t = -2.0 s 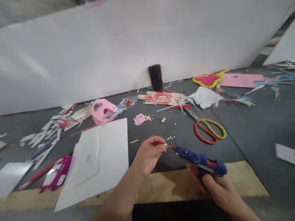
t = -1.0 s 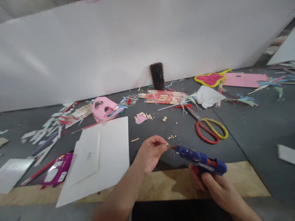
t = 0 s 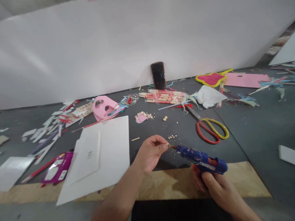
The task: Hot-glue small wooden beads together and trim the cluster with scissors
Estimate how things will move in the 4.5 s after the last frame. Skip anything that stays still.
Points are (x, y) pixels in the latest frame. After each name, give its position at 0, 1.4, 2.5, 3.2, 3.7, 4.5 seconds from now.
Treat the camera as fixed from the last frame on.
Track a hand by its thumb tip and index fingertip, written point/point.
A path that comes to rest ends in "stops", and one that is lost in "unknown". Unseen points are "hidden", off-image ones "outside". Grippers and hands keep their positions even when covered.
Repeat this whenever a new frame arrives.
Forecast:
blue hot glue gun: (204, 161) (204, 162) (203, 162) (204, 162) (213, 159) (211, 129)
small wooden bead cluster: (168, 145) (168, 145) (168, 145) (168, 145) (167, 144) (162, 139)
left hand: (170, 145)/(165, 143) (170, 145)/(165, 143) (170, 145)/(165, 143) (170, 145)/(165, 143) (168, 143)/(163, 141) (162, 138)/(158, 138)
right hand: (201, 168)/(190, 171) (201, 168)/(194, 178) (201, 168)/(195, 177) (199, 168)/(196, 180) (212, 166)/(202, 165) (176, 136)/(169, 135)

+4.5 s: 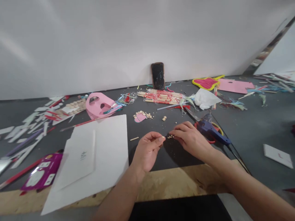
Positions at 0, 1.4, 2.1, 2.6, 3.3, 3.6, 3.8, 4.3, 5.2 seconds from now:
blue hot glue gun: (210, 130) (210, 130) (210, 130) (210, 130) (210, 130) (210, 130) (210, 130) (210, 132) (251, 154)
small wooden bead cluster: (164, 139) (172, 146) (174, 146) (174, 147) (163, 137) (165, 137) (165, 140) (164, 144) hidden
left hand: (165, 138)/(160, 137) (174, 146)/(168, 145) (175, 149)/(171, 141) (174, 145)/(174, 146) (163, 135)/(163, 137) (165, 139)/(165, 139) (166, 143)/(168, 145) (162, 142)/(165, 144) (180, 139)/(182, 141)
right hand: (176, 135)/(169, 134) (176, 146)/(173, 147) (178, 146)/(175, 147) (176, 147)/(174, 147) (193, 140)/(191, 133) (200, 145)/(197, 138) (210, 149)/(207, 143) (217, 140)/(216, 130) (234, 154)/(226, 147)

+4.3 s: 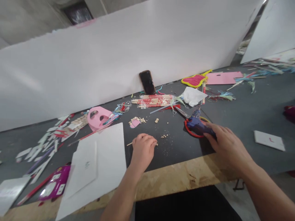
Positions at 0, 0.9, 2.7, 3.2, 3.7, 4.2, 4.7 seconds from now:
blue hot glue gun: (198, 126) (231, 140) (254, 134) (221, 136) (208, 137) (205, 141) (194, 152)
left hand: (154, 142)/(158, 144) (170, 137)/(172, 139) (142, 141)/(143, 142) (150, 146)/(154, 146) (160, 136)/(162, 139) (164, 134)/(167, 136) (163, 138)/(163, 137)
right hand: (205, 133)/(204, 124) (215, 143)/(210, 138) (240, 135)/(235, 136) (204, 139)/(205, 138) (196, 141)/(195, 141) (194, 148)/(192, 148) (188, 160)/(184, 161)

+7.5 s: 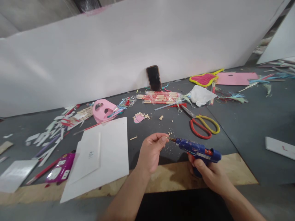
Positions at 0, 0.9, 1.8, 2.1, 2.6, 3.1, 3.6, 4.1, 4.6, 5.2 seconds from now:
blue hot glue gun: (198, 152) (208, 138) (205, 135) (206, 137) (208, 136) (199, 131) stops
small wooden bead cluster: (163, 144) (163, 144) (163, 144) (163, 144) (163, 144) (163, 144) (162, 142) (165, 146) (176, 157) (179, 162)
small wooden bead: (168, 138) (151, 137) (154, 146) (154, 146) (154, 146) (154, 149) (152, 149) (153, 149) (171, 157) hidden
left hand: (167, 136)/(168, 136) (151, 136)/(151, 136) (152, 144)/(153, 145) (153, 145)/(153, 145) (153, 145)/(153, 145) (153, 147)/(153, 147) (150, 148)/(152, 147) (153, 148)/(154, 148) (172, 155)/(173, 159) (178, 158)/(179, 164)
right hand: (193, 157)/(190, 163) (201, 143)/(197, 146) (208, 156)/(195, 143) (212, 161)/(198, 148) (210, 153)/(198, 141) (204, 137)/(202, 127) (167, 142)/(158, 141) (165, 145)/(163, 145) (177, 158)/(174, 156) (179, 162)/(176, 160)

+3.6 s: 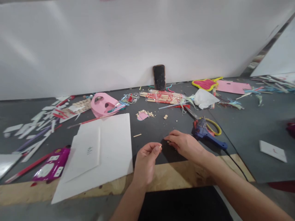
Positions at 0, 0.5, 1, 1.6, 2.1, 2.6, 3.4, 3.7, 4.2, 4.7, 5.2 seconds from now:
small wooden bead cluster: (168, 141) (176, 144) (189, 155) (193, 160) (195, 160) (194, 161) (195, 164) (195, 165) (191, 156) (154, 150) (151, 138)
small wooden bead: (161, 147) (163, 147) (185, 155) hidden hidden hidden hidden hidden hidden hidden hidden
left hand: (160, 145)/(160, 145) (163, 146)/(163, 146) (186, 152)/(186, 157) (193, 156)/(192, 162) (194, 158)/(194, 162) (196, 159)/(194, 164) (197, 162)/(194, 165) (196, 164)/(193, 167) (177, 154)/(177, 150) (134, 157)/(138, 152) (123, 163)/(128, 157)
right hand: (173, 141)/(164, 139) (176, 143)/(173, 143) (190, 156)/(188, 154) (192, 160)/(191, 158) (195, 161)/(193, 159) (194, 161)/(192, 160) (195, 165)/(193, 163) (195, 168)/(193, 163) (192, 158)/(189, 156) (156, 150)/(153, 152) (153, 138)/(151, 138)

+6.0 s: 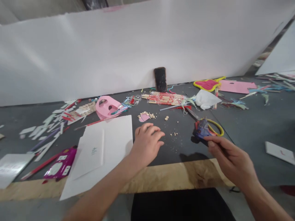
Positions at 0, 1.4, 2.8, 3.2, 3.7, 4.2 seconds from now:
blue hot glue gun: (204, 133) (222, 150) (209, 161) (215, 146) (210, 133) (210, 133)
small wooden bead: hidden (179, 148) (175, 146) (160, 144) (151, 149) (146, 155)
left hand: (161, 140)/(165, 136) (180, 146)/(179, 147) (175, 144)/(174, 146) (160, 143)/(160, 144) (150, 148)/(151, 150) (145, 153)/(147, 155)
right hand: (210, 144)/(204, 140) (222, 159)/(217, 144) (211, 173)/(204, 174) (211, 152)/(211, 137) (189, 137)/(183, 130) (162, 136)/(155, 137)

